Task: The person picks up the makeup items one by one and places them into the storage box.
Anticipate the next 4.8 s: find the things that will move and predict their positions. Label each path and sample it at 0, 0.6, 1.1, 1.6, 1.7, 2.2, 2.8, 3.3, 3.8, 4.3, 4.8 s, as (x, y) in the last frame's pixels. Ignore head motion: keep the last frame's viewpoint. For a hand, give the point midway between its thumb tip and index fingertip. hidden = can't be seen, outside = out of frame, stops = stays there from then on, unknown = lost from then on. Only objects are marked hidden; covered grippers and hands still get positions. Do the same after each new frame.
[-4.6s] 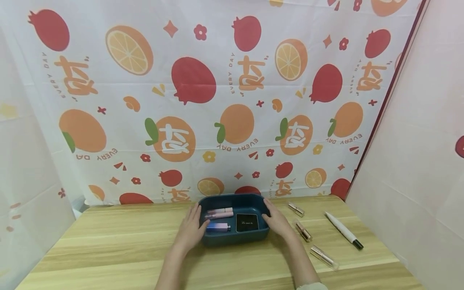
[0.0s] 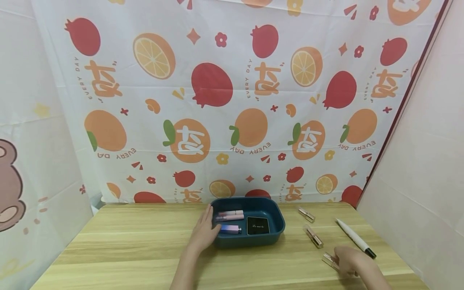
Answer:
slim rose-gold lipstick tube: hidden (332, 261) (326, 255) (320, 248) (318, 247) (309, 236) (300, 228) (294, 225) (289, 222) (285, 220) (280, 215)

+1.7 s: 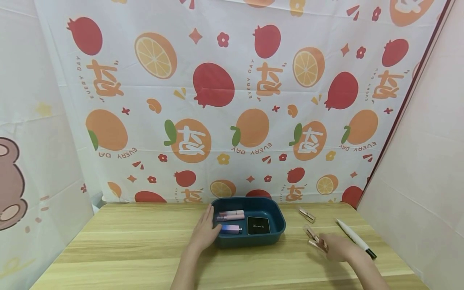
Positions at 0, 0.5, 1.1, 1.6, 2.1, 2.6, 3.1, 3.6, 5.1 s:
slim rose-gold lipstick tube: (319, 247) (310, 236) (301, 229) (295, 225) (290, 223) (286, 220) (281, 216) (274, 212) (258, 206)
right hand: (314, 253) (302, 242) (296, 235) (290, 232) (284, 229) (279, 226) (274, 221) (267, 217) (250, 210)

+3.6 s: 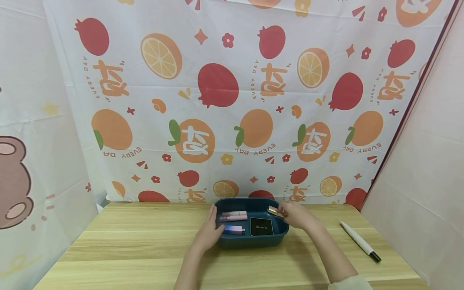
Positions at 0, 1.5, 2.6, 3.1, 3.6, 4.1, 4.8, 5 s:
slim rose-gold lipstick tube: (277, 213) (261, 207) (257, 213) (261, 216) stops
right hand: (270, 218) (253, 211) (250, 215) (250, 214) (252, 212) (253, 212) (257, 211) (258, 212)

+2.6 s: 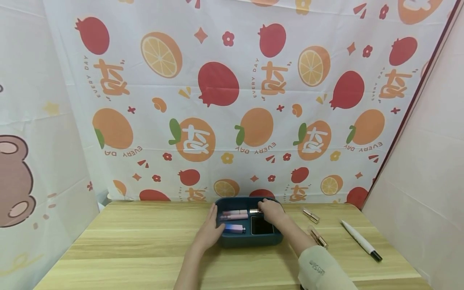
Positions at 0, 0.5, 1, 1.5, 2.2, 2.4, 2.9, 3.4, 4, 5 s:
right hand: (251, 214) (250, 213) (253, 211) (253, 210) (258, 210) (259, 211) (265, 212) (277, 213) (291, 216) (304, 231)

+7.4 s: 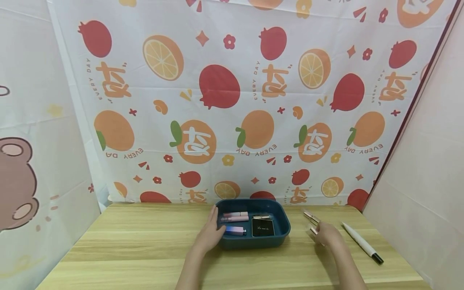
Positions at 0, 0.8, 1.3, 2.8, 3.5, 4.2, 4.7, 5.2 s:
square gold lipstick tube: (317, 234) (313, 230) (313, 229) (302, 214) (295, 213) (284, 212) (278, 211) (272, 212)
right hand: (305, 238) (302, 236) (303, 235) (294, 220) (285, 217) (276, 216) (270, 216) (264, 217)

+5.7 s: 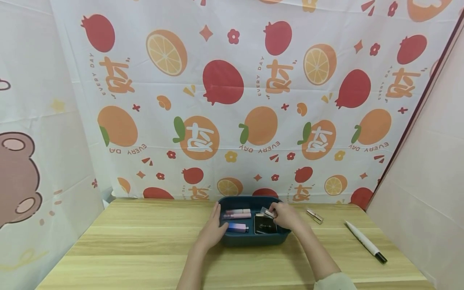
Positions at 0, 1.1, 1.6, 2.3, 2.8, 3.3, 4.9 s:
right hand: (261, 217) (256, 221) (255, 219) (262, 210) (274, 205) (283, 206) (305, 214)

